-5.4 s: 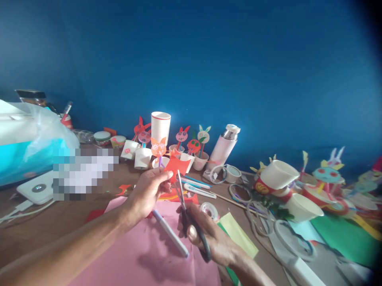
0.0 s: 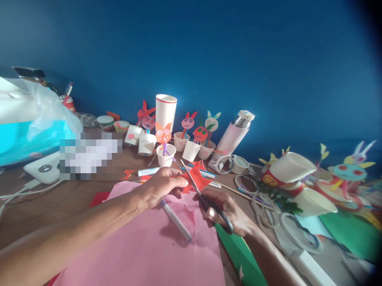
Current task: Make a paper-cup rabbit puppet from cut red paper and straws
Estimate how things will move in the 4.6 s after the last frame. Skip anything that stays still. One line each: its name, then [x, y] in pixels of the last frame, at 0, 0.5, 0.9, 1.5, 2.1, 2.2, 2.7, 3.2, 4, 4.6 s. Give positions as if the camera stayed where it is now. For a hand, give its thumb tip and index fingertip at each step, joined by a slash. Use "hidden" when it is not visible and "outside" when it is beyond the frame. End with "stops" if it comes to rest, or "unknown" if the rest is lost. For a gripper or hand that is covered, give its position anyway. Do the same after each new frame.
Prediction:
black-handled scissors: [202, 197] [202, 198] [203, 198] [204, 198] [204, 198] [204, 199] [198, 203] [191, 221] [197, 226] [197, 226]
red paper piece: [194, 178] [194, 178] [193, 180] [192, 180] [192, 181] [188, 185] [177, 169] [180, 178] [191, 208] [198, 192]
left hand: [189, 182]/[186, 185] [189, 183]/[187, 185] [189, 184]/[188, 186] [190, 185]/[189, 185] [188, 184]/[187, 184] [188, 184]/[187, 184] [183, 168]/[179, 171] [189, 183]/[186, 188] [191, 213]/[188, 219] [198, 202]/[199, 208]
right hand: [207, 212]/[196, 205] [207, 214]/[199, 209] [203, 216]/[197, 206] [206, 216]/[199, 202] [204, 214]/[197, 201] [203, 212]/[196, 201] [207, 221]/[197, 200] [205, 231]/[202, 234] [203, 216]/[199, 221] [205, 201]/[207, 206]

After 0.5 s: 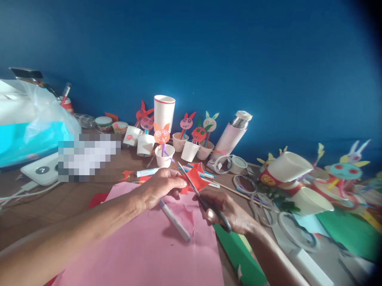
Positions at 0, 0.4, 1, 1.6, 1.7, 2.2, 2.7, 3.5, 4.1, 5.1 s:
black-handled scissors: [201, 198] [201, 198] [203, 198] [203, 199] [202, 199] [196, 203] [189, 221] [195, 226] stops
red paper piece: [192, 179] [192, 180] [191, 180] [190, 181] [186, 185] [175, 170] [179, 179] [189, 209] [197, 193] [195, 185]
left hand: [188, 184]/[186, 186] [188, 184]/[186, 186] [188, 185]/[188, 185] [187, 184]/[186, 184] [186, 185]/[186, 184] [182, 169]/[177, 171] [187, 184]/[185, 189] [190, 213]/[187, 219] [197, 202]/[197, 208] [193, 189]/[191, 197]
right hand: [205, 214]/[198, 209] [202, 217]/[196, 206] [204, 216]/[198, 202] [203, 214]/[196, 201] [201, 212]/[195, 201] [205, 221]/[196, 200] [203, 231]/[201, 234] [201, 216]/[198, 221] [203, 201]/[205, 206] [200, 196]/[199, 208]

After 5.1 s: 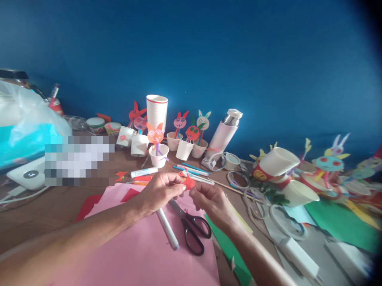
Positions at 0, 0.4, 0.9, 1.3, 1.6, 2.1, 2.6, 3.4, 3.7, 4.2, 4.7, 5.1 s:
black-handled scissors: [187, 220] [186, 218] [195, 214] [201, 187] [188, 189] [185, 192] [185, 192] [185, 193] [186, 194] [186, 195] [187, 195] [190, 196]
red paper piece: [189, 183] [183, 173] [179, 169] [176, 163] [177, 164] [180, 168] [179, 170] [180, 171] [180, 171] [180, 173] stops
left hand: [186, 187]/[184, 194] [181, 179]/[179, 185] [179, 174]/[176, 181] [176, 170]/[174, 174] [177, 169]/[175, 173] [181, 176]/[180, 179] [182, 177]/[180, 180] [180, 177]/[180, 180] [180, 177]/[180, 180] [179, 177]/[179, 181] [177, 178]/[180, 180] [178, 181]/[178, 185]
right hand: [193, 193]/[193, 204] [196, 228]/[197, 226] [208, 226]/[198, 219] [208, 211]/[196, 189] [189, 207]/[185, 196] [185, 205]/[180, 196] [185, 205]/[181, 198] [186, 205]/[182, 201] [187, 207]/[184, 201] [187, 207]/[183, 202] [188, 210]/[183, 202] [192, 214]/[187, 204]

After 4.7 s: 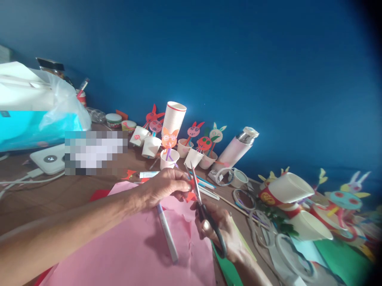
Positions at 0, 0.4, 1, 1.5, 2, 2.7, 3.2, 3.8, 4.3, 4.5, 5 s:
black-handled scissors: [202, 208] [203, 210] [205, 211] [206, 211] [216, 197] [200, 207] [219, 194] [219, 197] [219, 194] [213, 198] [199, 205]
red paper piece: [192, 184] [192, 186] [193, 189] [193, 190] [193, 206] [193, 215] [201, 202] [200, 199] [196, 192] [192, 185] [191, 180]
left hand: [190, 188]/[192, 190] [189, 191]/[190, 195] [191, 194]/[190, 199] [191, 193]/[189, 198] [195, 209]/[192, 214] [193, 226]/[192, 233] [202, 210]/[199, 216] [201, 205]/[199, 211] [198, 197]/[196, 202] [193, 187]/[191, 192] [193, 185]/[194, 186]
right hand: [200, 224]/[191, 213] [203, 229]/[195, 216] [205, 235]/[198, 220] [203, 234]/[199, 218] [209, 216]/[207, 204] [200, 229]/[194, 208] [206, 208]/[208, 194] [205, 208]/[209, 195] [205, 201]/[208, 194] [205, 203]/[202, 198] [192, 213]/[188, 204]

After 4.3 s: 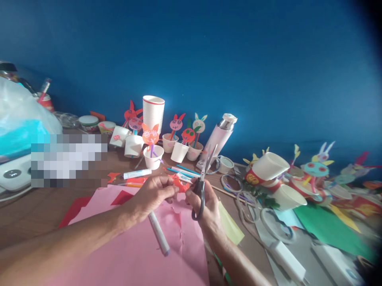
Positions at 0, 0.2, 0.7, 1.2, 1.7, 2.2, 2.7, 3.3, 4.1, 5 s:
black-handled scissors: [201, 183] [195, 188] [182, 196] [181, 196] [180, 196] [181, 197] [181, 197] [183, 198] [185, 199] [202, 188]
red paper piece: [178, 184] [174, 178] [172, 174] [172, 173] [172, 176] [173, 176] [172, 175] [170, 175] [169, 178] [173, 185]
left hand: [180, 189]/[179, 194] [175, 180]/[174, 185] [174, 178]/[176, 179] [173, 177]/[174, 180] [175, 178]/[174, 181] [174, 179]/[175, 181] [173, 179]/[176, 180] [170, 180]/[171, 183] [170, 185]/[170, 187] [173, 191]/[174, 196]
right hand: [187, 191]/[191, 185] [186, 194]/[185, 189] [174, 205]/[173, 198] [172, 208]/[173, 200] [172, 207]/[172, 198] [175, 209]/[173, 200] [175, 210]/[173, 200] [178, 213]/[176, 206] [181, 220]/[180, 208] [195, 199]/[193, 193]

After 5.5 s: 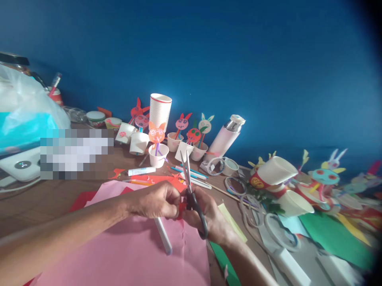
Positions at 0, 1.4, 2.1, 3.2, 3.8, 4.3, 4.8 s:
black-handled scissors: [191, 195] [203, 186] [187, 197] [188, 196] [187, 197] stops
red paper piece: [181, 207] [182, 180] [169, 155] [181, 177] [180, 178] [179, 178] [177, 180]
left hand: [176, 215]/[176, 219] [181, 183]/[178, 187] [169, 159]/[165, 163] [180, 180]/[181, 181] [181, 182]/[180, 184] [179, 182]/[179, 185] [176, 185]/[177, 188]
right hand: [183, 217]/[183, 199] [192, 194]/[194, 190] [180, 217]/[181, 207] [183, 208]/[180, 200] [182, 206]/[180, 201] [182, 209]/[180, 204] [182, 216]/[183, 208]

